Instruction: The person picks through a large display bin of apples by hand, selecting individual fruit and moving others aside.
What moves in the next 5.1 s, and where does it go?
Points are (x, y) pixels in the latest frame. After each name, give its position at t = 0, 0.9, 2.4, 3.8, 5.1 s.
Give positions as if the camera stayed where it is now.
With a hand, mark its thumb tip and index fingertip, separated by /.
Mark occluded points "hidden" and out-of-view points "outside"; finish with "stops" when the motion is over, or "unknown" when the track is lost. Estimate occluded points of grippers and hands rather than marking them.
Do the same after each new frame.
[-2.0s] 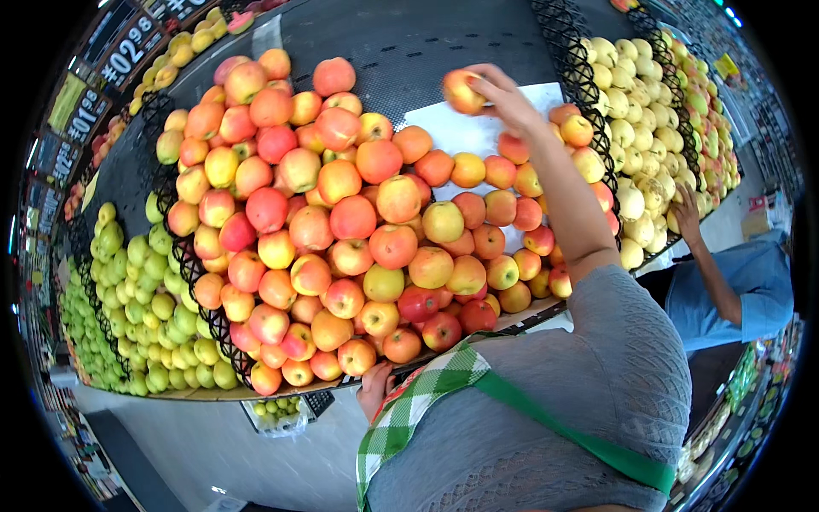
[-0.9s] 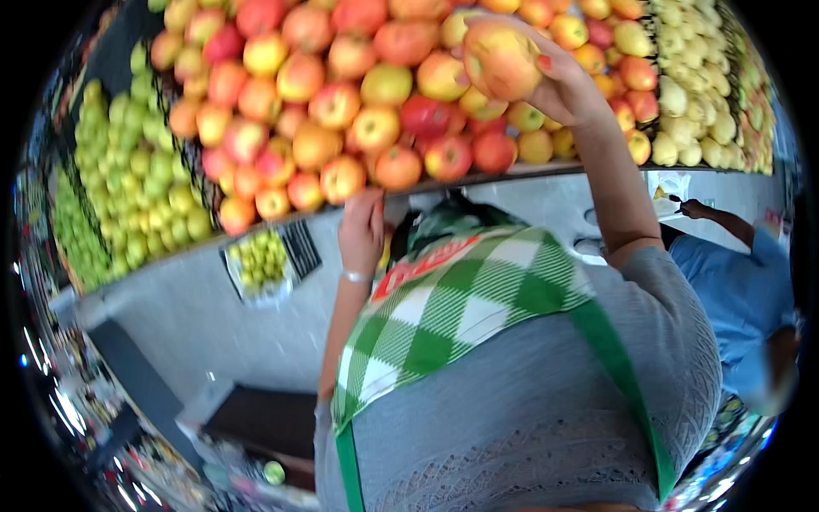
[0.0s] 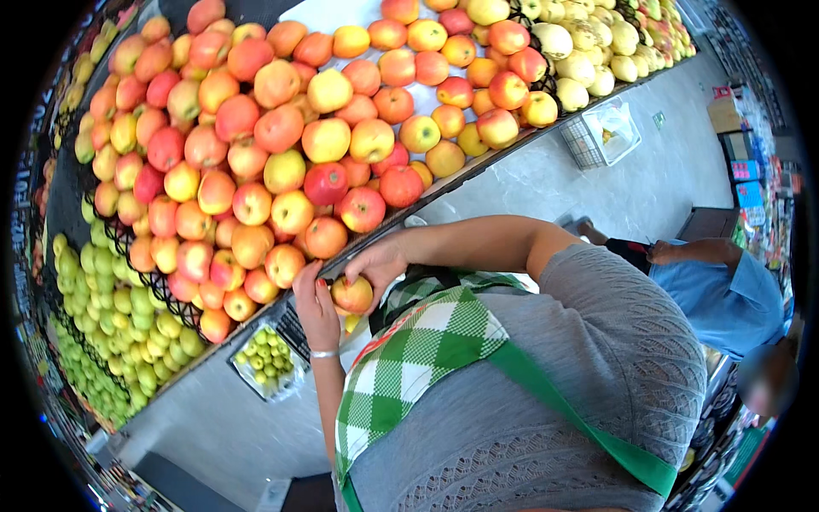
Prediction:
small red-yellow apple: (527, 64) (530, 63) (264, 7) (293, 14) (293, 14)
yellow blushed apple: (488, 9) (488, 9) (488, 9) (477, 11) (185, 170)
left hand: (320, 281)/(319, 266) (325, 280)/(321, 265) (337, 272)/(329, 265) (330, 280)/(323, 268) (319, 359)/(312, 346)
right hand: (347, 286)/(335, 297) (511, 98)/(495, 88) (274, 11)/outside (486, 24)/outside (188, 188)/(161, 158)

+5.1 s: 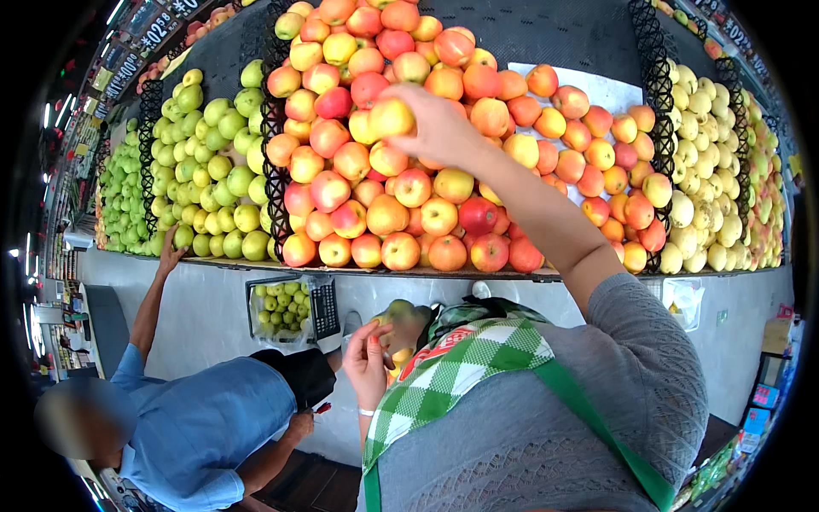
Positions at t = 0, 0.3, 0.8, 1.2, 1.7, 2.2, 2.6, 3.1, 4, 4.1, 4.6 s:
small red-yellow apple: (541, 81) (541, 81) (546, 78) (549, 77) (538, 18) (437, 4) (441, 4) (446, 5) (457, 14) (460, 14) (470, 15)
yellow blushed apple: (392, 118) (406, 81) (415, 67) stops
left hand: (374, 334)/(376, 321) (390, 334)/(394, 321) (401, 330)/(404, 318) (411, 327)/(413, 314) (408, 313)/(410, 301) (421, 311)/(421, 300) (421, 308)/(421, 296) (421, 317)/(421, 306) (427, 325)/(427, 315) stops
right hand: (392, 133)/(387, 93) (408, 96)/(399, 69) (548, 67)/(542, 44) (545, 83)/(547, 56) (539, 20)/(543, 11) (447, 9)/outside (450, 19)/outside (447, 22)/outside (450, 29)/(454, 1) (455, 28)/outside (577, 109)/(564, 80)

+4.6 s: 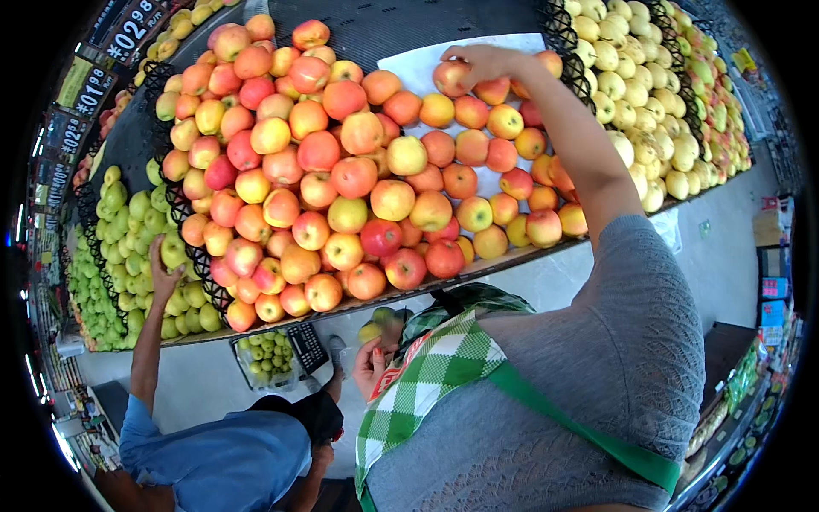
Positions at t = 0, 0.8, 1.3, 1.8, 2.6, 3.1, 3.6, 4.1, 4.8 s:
large pinkish-red apple: (452, 77) (447, 72) (446, 46) (480, 78) (504, 186) (521, 188) (469, 128) (306, 3) (278, 29)
left hand: (376, 351)/(375, 338) (415, 336)/(415, 326) (426, 331)/(426, 323) (456, 347)/(455, 336) (472, 370)/(469, 360) (471, 367)/(471, 358) (470, 361)/(469, 352) (452, 359)/(449, 351) (462, 364)/(457, 360)
right hand: (462, 82)/(440, 57) (453, 82)/(438, 57) (468, 23)/(430, 41) (511, 74)/(463, 56) (510, 232)/(514, 156) (529, 232)/(531, 166) (496, 119)/(462, 103) (303, 12)/outside (281, 28)/(282, 7)

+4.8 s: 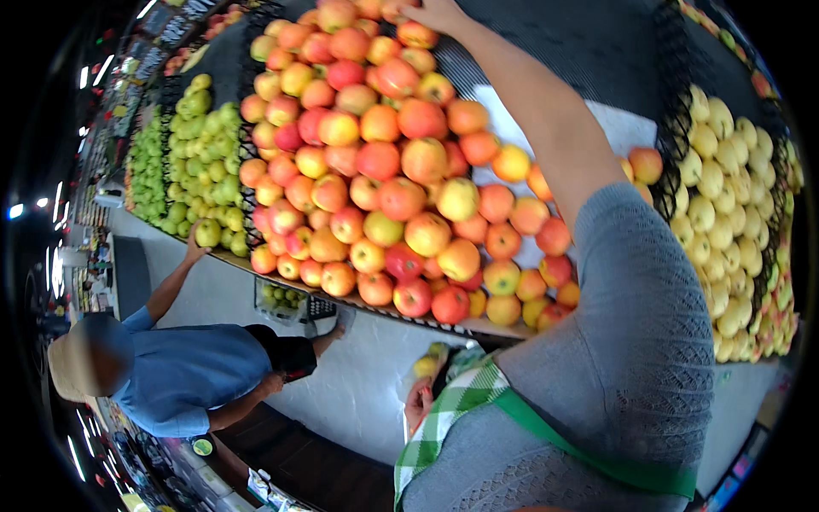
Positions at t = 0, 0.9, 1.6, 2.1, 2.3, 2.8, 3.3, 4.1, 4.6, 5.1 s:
yellow and red apple: hidden (581, 161) (555, 157) (439, 76) (408, 29) (394, 40) stops
yellow apple with orange blush: (621, 176) (621, 176) (621, 176) (621, 176) (621, 176) (621, 176) (621, 176) (614, 158) (489, 72) (479, 76)
left hand: (428, 388)/(428, 382) (422, 375)/(427, 368) (428, 383)/(431, 376) (424, 390)/(427, 382) (424, 392)/(426, 384) (430, 390)/(431, 384) (425, 385)/(427, 377) (416, 374)/(423, 365) (410, 384)/(416, 376) (419, 381)/(422, 373)
right hand: (404, 7)/outside (585, 171)/(568, 137) (553, 143)/(549, 136) (440, 89)/(451, 48) (397, 37)/(424, 10) (391, 49)/(398, 19) (526, 97)/(514, 68) (611, 170)/(611, 138) (480, 76)/(497, 60) (476, 87)/(488, 56)

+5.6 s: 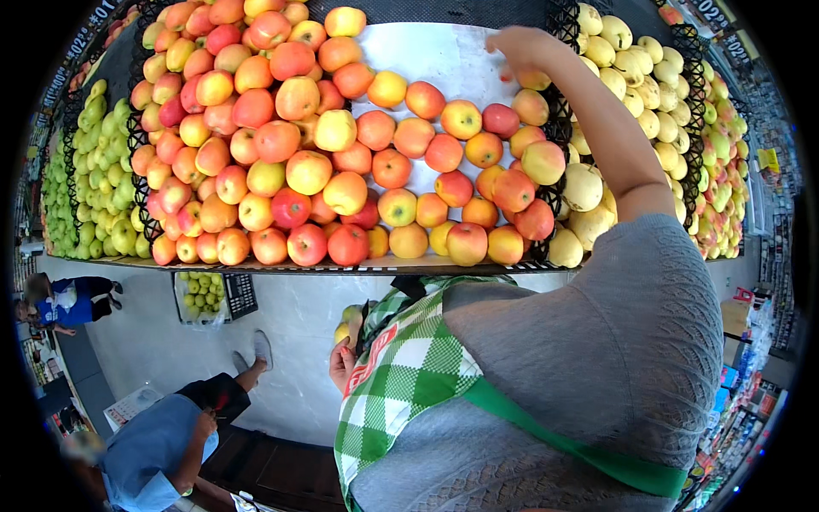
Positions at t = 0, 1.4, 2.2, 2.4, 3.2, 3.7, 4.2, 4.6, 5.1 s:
yellow apple with red patch: (467, 243) (467, 243) (466, 246) (442, 227) (384, 52) stops
yellow apple with pink blush: (543, 161) (543, 161) (543, 161) (543, 161) (543, 161) (543, 161) (543, 161) (539, 164) (451, 61)
left hand: (344, 346)/(348, 338) (295, 371)/(299, 351) (344, 347)/(348, 332) (350, 357)/(354, 342) (342, 369)/(346, 355) (336, 355)/(340, 342) (341, 346)/(345, 333) (347, 338)/(353, 325) (352, 341)/(357, 329)
right hand: (510, 75)/(495, 51) (338, 9)/outside (485, 247)/(453, 239) (464, 235)/(428, 215) (401, 61)/(366, 39) (391, 66)/(360, 45) (468, 62)/(450, 35) (546, 177)/(524, 152) (456, 76)/(438, 37)

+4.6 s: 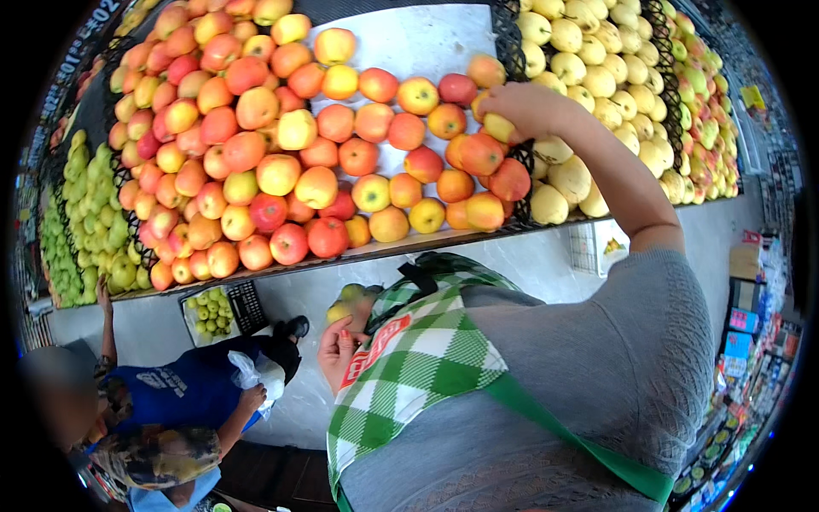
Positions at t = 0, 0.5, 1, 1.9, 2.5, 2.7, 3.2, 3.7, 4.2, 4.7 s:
yellow apple with pink blush: (502, 124) (384, 43) (324, 18) stops
small yellow-orange apple: (485, 70) (485, 70) (484, 71) (482, 73) outside outside (307, 0) stops
red-orange apple: (480, 154) (480, 154) (480, 154) (480, 154) (480, 154) (480, 154) (480, 154) (480, 154) (463, 155) (332, 84)
left hand: (344, 331)/(348, 318) (350, 334)/(354, 322) (346, 350)/(349, 337) (345, 331)/(349, 320) (343, 332)/(346, 319) (342, 336)/(344, 322) (339, 337)/(341, 324) (342, 337)/(345, 324) (350, 331)/(354, 319) (346, 339)/(349, 325)
right hand: (513, 136)/(485, 115) (394, 55)/(371, 24) (317, 23)/(339, 3) (488, 84)/(473, 63) outside outside outside (393, 54)/(384, 42) (480, 170)/(452, 138) (348, 101)/(318, 69)

